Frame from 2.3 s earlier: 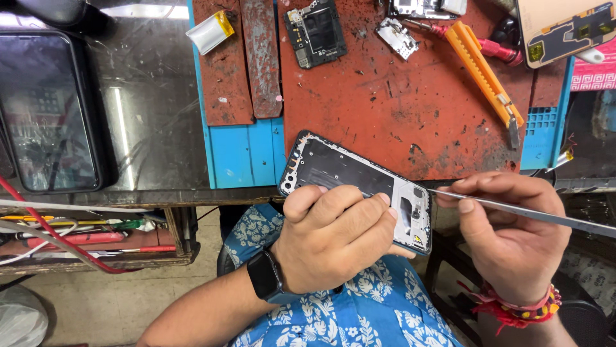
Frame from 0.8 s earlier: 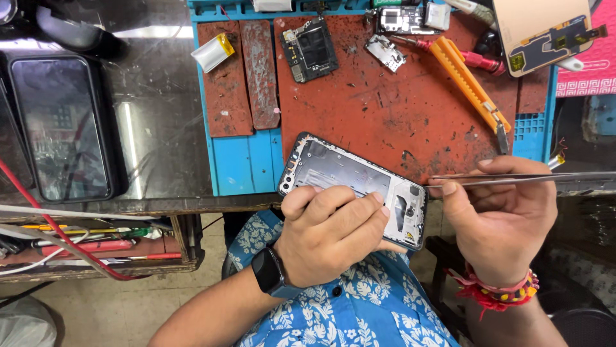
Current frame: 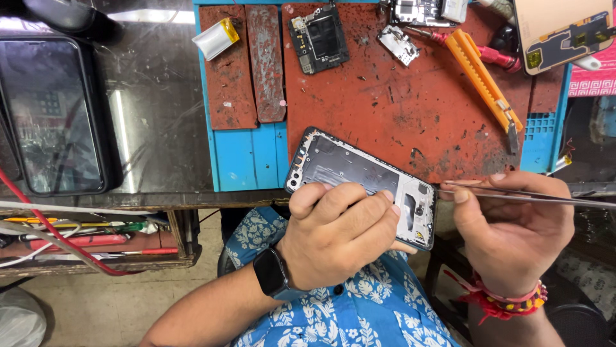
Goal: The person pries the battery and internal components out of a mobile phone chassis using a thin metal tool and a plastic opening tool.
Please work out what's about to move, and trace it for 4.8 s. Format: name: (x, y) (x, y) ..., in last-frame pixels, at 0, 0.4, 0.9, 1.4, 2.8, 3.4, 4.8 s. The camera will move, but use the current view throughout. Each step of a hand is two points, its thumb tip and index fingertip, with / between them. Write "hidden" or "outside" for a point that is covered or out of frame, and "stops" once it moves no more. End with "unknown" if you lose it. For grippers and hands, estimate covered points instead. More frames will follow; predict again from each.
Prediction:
opened phone chassis: (361, 185) (360, 184) (363, 186) (362, 184) (365, 185) (367, 178) (357, 155)
metal tweezers: (529, 197) (527, 205) (516, 242) (521, 233) (524, 240) (522, 222) (496, 185)
left hand: (396, 236)/(394, 216) (384, 222)/(397, 215) (386, 227)/(392, 221) (392, 227)/(394, 219) (388, 230)/(393, 224) (396, 208)/(401, 206) (398, 177)/(404, 138)
right hand: (464, 189)/(505, 177) (458, 197)/(500, 183) (448, 204)/(473, 201) (455, 201)/(487, 200) (456, 207)/(464, 204) (462, 193)/(479, 193) (451, 142)/(470, 148)

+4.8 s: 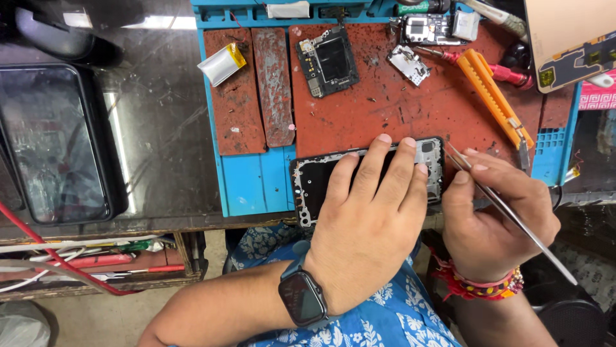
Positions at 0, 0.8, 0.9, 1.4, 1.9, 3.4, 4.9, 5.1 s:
metal tweezers: (510, 213) (506, 213) (500, 212) (488, 210) (482, 206) (476, 207) (447, 126) (449, 125)
right hand: (463, 165)/(484, 174) (465, 162)/(483, 171) (463, 163)/(480, 171) (457, 159)/(470, 168) (446, 156)/(462, 169) (446, 155)/(461, 164) (447, 136)/(479, 143) (452, 138)/(484, 142)

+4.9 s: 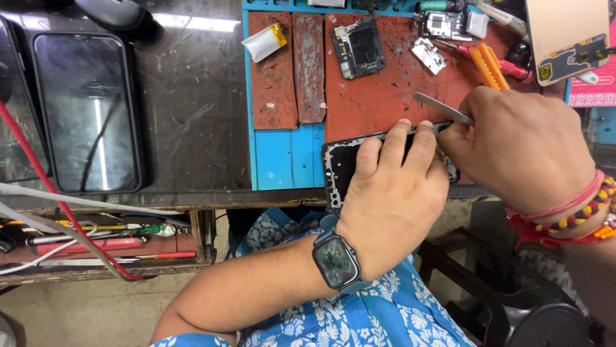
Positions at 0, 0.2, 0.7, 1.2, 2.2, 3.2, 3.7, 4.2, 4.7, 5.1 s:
metal tweezers: (454, 114) (455, 114) (501, 149) (551, 187) (499, 202) (487, 203) (479, 199) (476, 200) (476, 199) (486, 201)
right hand: (454, 122)/(482, 129) (458, 125)/(486, 129) (550, 163)/(564, 184) outside/(572, 186) (466, 160)/(480, 184) (459, 156)/(477, 182) (455, 159)/(467, 178) (453, 160)/(464, 178) (455, 163)/(465, 177) (456, 158)/(468, 175)

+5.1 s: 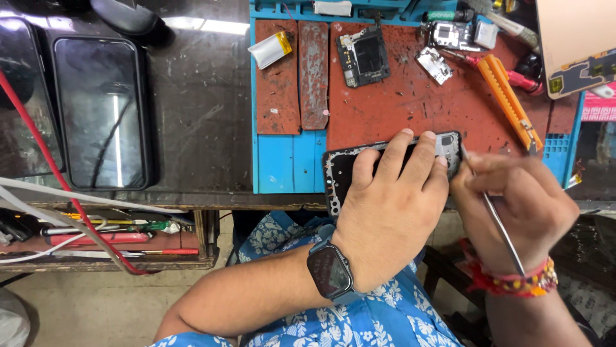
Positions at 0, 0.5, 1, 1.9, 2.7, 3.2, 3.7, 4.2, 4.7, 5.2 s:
metal tweezers: (493, 212) (520, 210) (482, 162) (481, 182) (542, 214) (479, 176) (509, 191) (496, 207) (490, 203) (488, 205)
right hand: (463, 168)/(475, 185) (500, 158)/(502, 165) (465, 136)/(476, 145) (470, 146)/(483, 149) (512, 155)/(507, 168) (464, 142)/(477, 136) (487, 166)/(506, 179) (465, 160)/(487, 187) (460, 157)/(483, 178) (466, 158)/(480, 187)

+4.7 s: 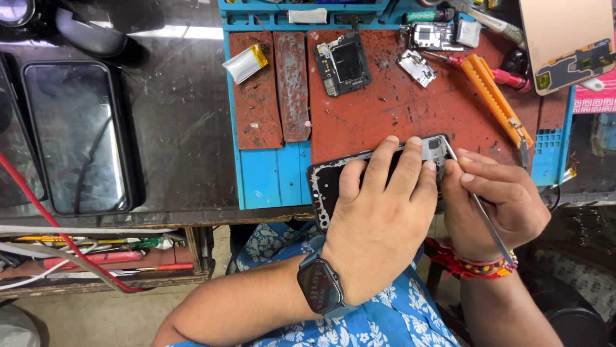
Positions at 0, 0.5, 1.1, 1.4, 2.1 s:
metal tweezers: (479, 205) (478, 208) (484, 219) (504, 222) (569, 225)
right hand: (447, 159)/(471, 180) (453, 160)/(469, 189) (458, 169)/(477, 191) (490, 157)/(493, 153) (582, 196)/(540, 194)

